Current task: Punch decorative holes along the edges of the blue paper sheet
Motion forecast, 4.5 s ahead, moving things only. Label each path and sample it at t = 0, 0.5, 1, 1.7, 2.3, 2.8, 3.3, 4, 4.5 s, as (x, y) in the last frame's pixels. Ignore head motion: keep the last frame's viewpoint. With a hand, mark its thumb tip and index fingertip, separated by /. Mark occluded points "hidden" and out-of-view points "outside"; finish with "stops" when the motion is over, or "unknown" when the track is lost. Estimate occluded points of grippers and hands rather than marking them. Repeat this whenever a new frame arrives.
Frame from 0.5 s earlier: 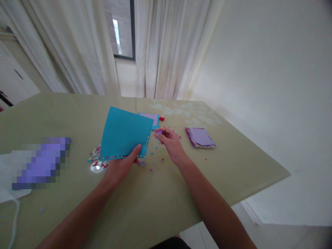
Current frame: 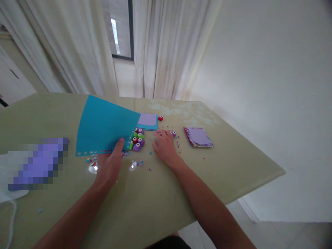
blue paper sheet: (105, 127) (115, 128) (121, 128) (121, 127) (128, 129) (129, 129) (130, 130) (128, 129) (118, 127)
purple craft hole punch: (141, 142) (150, 139) (147, 137) (148, 135) (149, 137) (149, 137) (149, 138) (150, 137) (154, 142)
left hand: (123, 137)/(119, 135) (130, 139)/(127, 138) (134, 140)/(135, 144) (134, 140)/(136, 144) (139, 143)/(139, 146) (141, 143)/(140, 145) (142, 143)/(141, 144) (139, 142)/(139, 144) (135, 140)/(136, 144)
right hand: (155, 141)/(152, 135) (147, 141)/(147, 135) (147, 134)/(146, 132) (149, 133)/(149, 129) (148, 135)/(149, 135) (147, 135)/(151, 139) (148, 135)/(152, 141) (147, 135)/(150, 135) (155, 145)/(150, 142)

